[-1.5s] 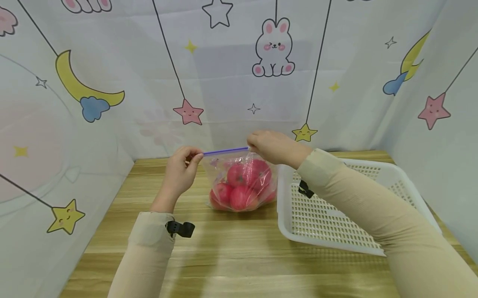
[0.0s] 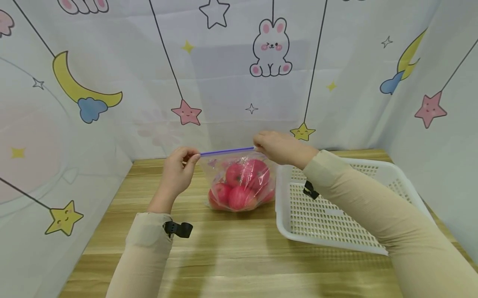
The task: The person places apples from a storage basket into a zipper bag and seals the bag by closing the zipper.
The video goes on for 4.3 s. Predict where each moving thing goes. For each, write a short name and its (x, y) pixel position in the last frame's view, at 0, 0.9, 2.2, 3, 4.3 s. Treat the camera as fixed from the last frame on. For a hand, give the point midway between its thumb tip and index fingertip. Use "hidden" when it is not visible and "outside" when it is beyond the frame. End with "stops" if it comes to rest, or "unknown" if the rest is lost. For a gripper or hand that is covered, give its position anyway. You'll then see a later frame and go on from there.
left hand: (196, 155) (195, 155) (192, 156) (190, 157) (198, 169)
right hand: (253, 150) (258, 150) (272, 150) (281, 148) (274, 149)

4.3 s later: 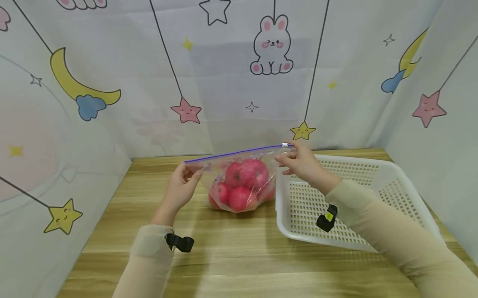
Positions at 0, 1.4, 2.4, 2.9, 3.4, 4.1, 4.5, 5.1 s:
clear zipper bag of red apples: (240, 180) (236, 178) (236, 179) (233, 177) (233, 171) (233, 172) (234, 176) (231, 185)
left hand: (198, 168) (202, 178) (216, 187) (219, 187) (226, 186) (238, 196) (220, 183) (203, 169)
right hand: (275, 148) (257, 161) (243, 185) (235, 183) (224, 184) (223, 173) (228, 169) (229, 174)

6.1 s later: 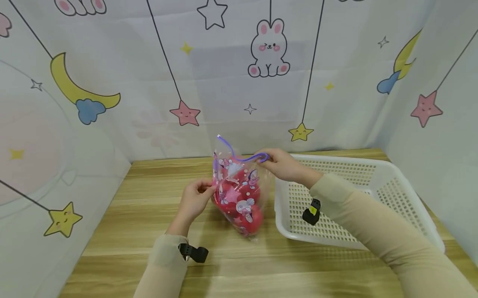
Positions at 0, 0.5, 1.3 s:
left hand: (213, 185) (214, 197) (238, 200)
right hand: (250, 162) (254, 150) (259, 146)

